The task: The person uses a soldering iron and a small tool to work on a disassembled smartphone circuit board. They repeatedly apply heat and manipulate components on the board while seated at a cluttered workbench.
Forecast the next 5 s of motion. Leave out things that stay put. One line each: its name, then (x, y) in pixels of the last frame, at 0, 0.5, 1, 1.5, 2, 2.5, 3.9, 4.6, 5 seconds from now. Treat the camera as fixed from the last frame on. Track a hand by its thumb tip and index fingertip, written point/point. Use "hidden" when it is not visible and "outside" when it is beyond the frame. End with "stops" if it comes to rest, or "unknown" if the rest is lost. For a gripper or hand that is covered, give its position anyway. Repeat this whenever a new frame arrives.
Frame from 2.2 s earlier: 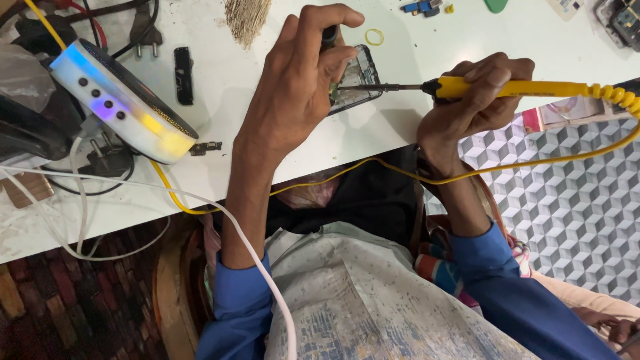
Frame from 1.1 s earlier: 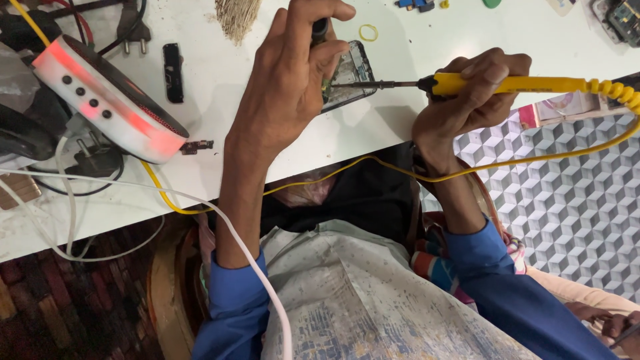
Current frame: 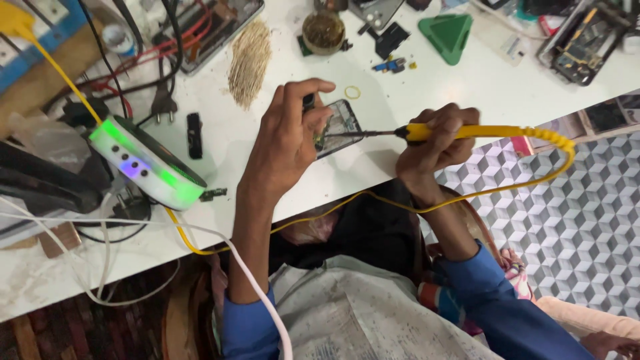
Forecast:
yellow soldering iron: (444, 131) (453, 97) (411, 73) (405, 54) (403, 51) (446, 69) (452, 118) (443, 113) (443, 114)
small black-handled screwdriver: (308, 101) (284, 119) (276, 133) (280, 136) (291, 158) (279, 146) (297, 114) stops
left hand: (319, 113)/(324, 88) (293, 128)/(305, 95) (281, 141)/(293, 101) (286, 145)/(296, 113) (306, 160)/(314, 129) (290, 148)/(294, 113) (293, 133)/(312, 88) (295, 129)/(311, 94) (295, 126)/(312, 96)
right hand: (454, 122)/(442, 126) (459, 90)/(455, 87) (398, 76)/(402, 60) (391, 55)/(393, 42) (393, 55)/(393, 40) (451, 64)/(437, 54) (463, 110)/(444, 110) (452, 104)/(434, 107) (454, 106)/(436, 106)

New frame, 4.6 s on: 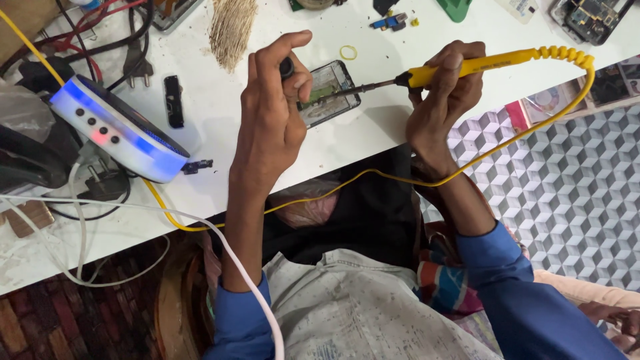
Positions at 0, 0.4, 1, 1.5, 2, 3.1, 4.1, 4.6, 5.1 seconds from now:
yellow soldering iron: (448, 70) (448, 71) (448, 81) (450, 83) (452, 83) (443, 82) (444, 80) (445, 88) (467, 60)
small black-handled screwdriver: (286, 68) (285, 66) (285, 67) (289, 68) (280, 71) (279, 69) (279, 69) (275, 73) (268, 81)
left hand: (285, 88)/(302, 44) (286, 85)/(303, 46) (284, 90)/(300, 46) (285, 90)/(302, 42) (281, 98)/(297, 50) (282, 85)/(294, 47) (282, 87)/(293, 50) (278, 89)/(289, 44) (274, 104)/(281, 44)
right hand: (459, 58)/(438, 65) (461, 60)/(440, 63) (459, 64)/(436, 76) (461, 69)/(440, 79) (463, 70)/(444, 78) (456, 68)/(439, 74) (454, 68)/(436, 76) (461, 78)/(446, 78) (470, 52)/(459, 54)

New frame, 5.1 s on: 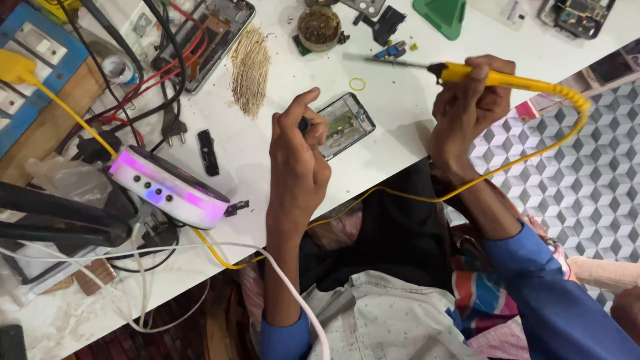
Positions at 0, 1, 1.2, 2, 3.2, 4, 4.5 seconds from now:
yellow soldering iron: (481, 76) (405, 37) (470, 35) (471, 99) (481, 99) (458, 97) (456, 96)
small black-handled screwdriver: (304, 125) (298, 138) (297, 139) (320, 96) (311, 106) (319, 101) (319, 101)
left hand: (310, 143)/(314, 93) (308, 151)/(308, 106) (307, 146)/(307, 107) (326, 97)/(332, 67) (327, 108)/(324, 76) (325, 104)/(336, 78) (324, 106)/(334, 77)
right hand: (483, 69)/(471, 71) (393, 39)/(395, 24) (484, 26)/(460, 31) (482, 91)/(461, 90) (495, 92)/(470, 90) (466, 89)/(449, 87) (463, 91)/(447, 86)

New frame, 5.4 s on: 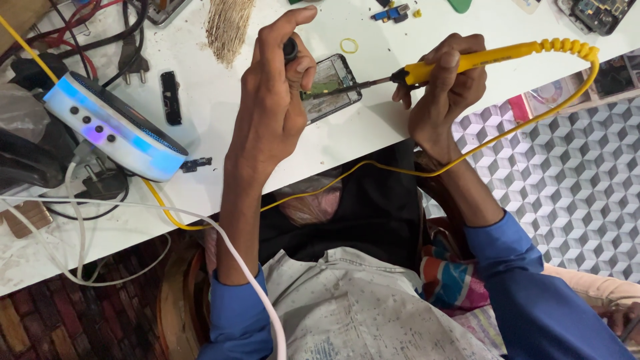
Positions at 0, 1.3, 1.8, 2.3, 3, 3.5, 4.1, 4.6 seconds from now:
yellow soldering iron: (444, 66) (445, 65) (454, 66) (456, 68) (464, 63) (467, 61) (471, 61) (472, 54)
small black-handled screwdriver: (290, 49) (290, 48) (290, 46) (287, 47) (260, 64) (254, 75) (261, 62) (273, 66)
left hand: (293, 63)/(308, 22) (292, 64)/(306, 16) (290, 67)/(304, 18) (290, 62)/(304, 15) (272, 67)/(268, 26) (270, 76)/(256, 27) (276, 63)/(267, 12) (285, 82)/(283, 8)
right hand: (456, 57)/(437, 59) (453, 55)/(436, 56) (464, 55)/(446, 56) (468, 57)/(447, 58) (480, 50)/(459, 53) (485, 48)/(462, 54) (488, 53)/(468, 49) (489, 42)/(472, 42)

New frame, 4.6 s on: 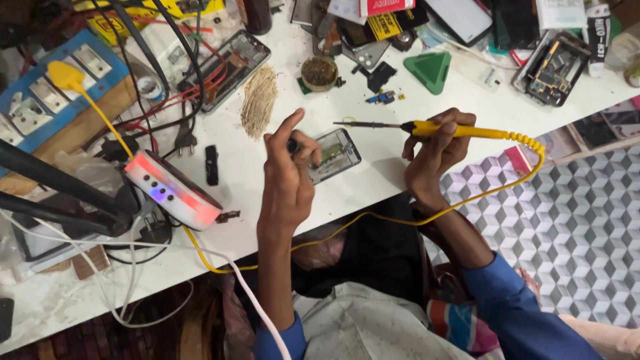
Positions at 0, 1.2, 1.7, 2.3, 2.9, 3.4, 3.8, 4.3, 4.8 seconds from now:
yellow soldering iron: (443, 130) (446, 140) (447, 144) (449, 134) (451, 135) (447, 138) (433, 145) (438, 139) (439, 137)
small black-handled screwdriver: (293, 146) (288, 151) (283, 158) (281, 160) (285, 157) (289, 155) (277, 153) (288, 142) (297, 137)
left hand: (301, 156)/(301, 110) (292, 160)/(293, 115) (293, 151)/(287, 122) (296, 159)/(282, 129) (296, 155)/(291, 126) (296, 164)/(296, 127) (286, 154)/(279, 126) (297, 144)/(293, 115) (300, 148)/(305, 109)
right hand: (454, 122)/(443, 121) (457, 127)/(443, 132) (456, 131)/(444, 135) (457, 134)/(444, 127) (464, 125)/(446, 129) (459, 128)/(442, 131) (445, 140)/(429, 138) (452, 131)/(434, 130) (453, 130)/(434, 131)

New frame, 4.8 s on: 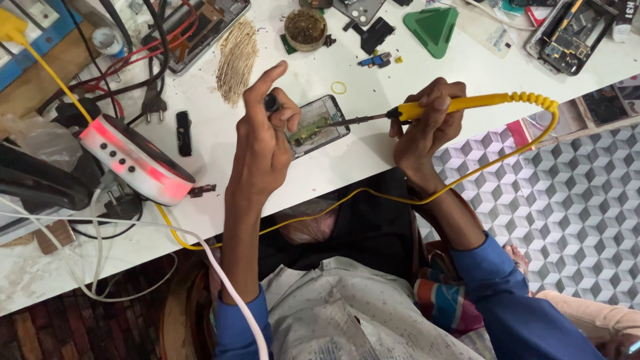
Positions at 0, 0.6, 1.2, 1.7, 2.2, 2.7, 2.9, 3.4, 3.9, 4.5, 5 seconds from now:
yellow soldering iron: (433, 107) (432, 107) (439, 106) (445, 108) (447, 107) (432, 106) (432, 105) (428, 104) stops
small black-handled screwdriver: (271, 103) (279, 109) (295, 130) (282, 130) (290, 107) (266, 112) (276, 107) (284, 107) (281, 111) stops
left hand: (276, 116)/(278, 68) (282, 122)/(288, 77) (293, 143)/(305, 89) (290, 132)/(288, 93) (295, 117)/(295, 70) (283, 111)/(270, 77) (289, 109)/(282, 74) (286, 122)/(297, 77) (287, 121)/(296, 83) (288, 116)/(293, 84) (291, 116)/(294, 88)
right hand: (449, 99)/(429, 100) (443, 98)/(424, 99) (457, 98)/(436, 99) (461, 97)/(440, 98) (467, 99)/(444, 97) (443, 103)/(425, 96) (444, 101)/(425, 96) (440, 98)/(421, 95) (436, 96)/(419, 93) stops

